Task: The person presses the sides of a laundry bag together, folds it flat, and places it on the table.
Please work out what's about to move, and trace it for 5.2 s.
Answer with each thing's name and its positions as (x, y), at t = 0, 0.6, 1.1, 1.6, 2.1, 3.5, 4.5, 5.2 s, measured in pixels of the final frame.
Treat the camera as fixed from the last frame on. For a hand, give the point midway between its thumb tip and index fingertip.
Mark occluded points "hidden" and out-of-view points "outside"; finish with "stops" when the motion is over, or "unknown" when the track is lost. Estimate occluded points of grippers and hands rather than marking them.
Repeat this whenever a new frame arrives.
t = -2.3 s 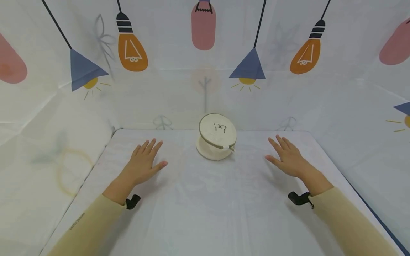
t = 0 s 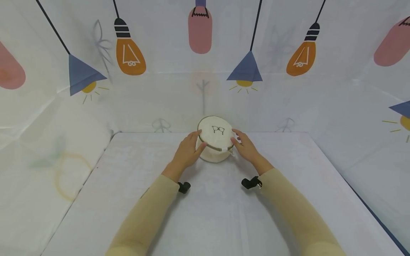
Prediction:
round cream mesh laundry bag with glasses print: (215, 138) (216, 139) (215, 139) (215, 139) (214, 139) (214, 144) stops

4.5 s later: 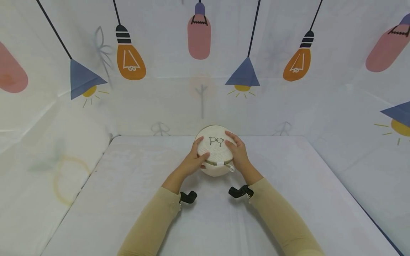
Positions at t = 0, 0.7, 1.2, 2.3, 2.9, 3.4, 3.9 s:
left hand: (207, 145) (205, 143) (201, 142) (194, 142) (198, 144) stops
right hand: (226, 136) (224, 137) (221, 138) (220, 142) stops

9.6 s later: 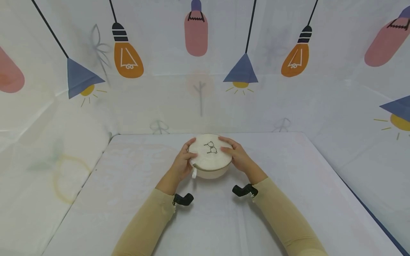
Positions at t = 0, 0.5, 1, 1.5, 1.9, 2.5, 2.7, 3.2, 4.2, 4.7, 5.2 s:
left hand: (197, 147) (197, 148) (199, 149) (196, 148) (196, 148) (196, 148) (195, 148) (195, 148) (196, 152) (199, 155) (199, 158)
right hand: (220, 143) (224, 141) (226, 140) (222, 142) (221, 143) (221, 146) (220, 146) (221, 148) (221, 151) (221, 152) (219, 157)

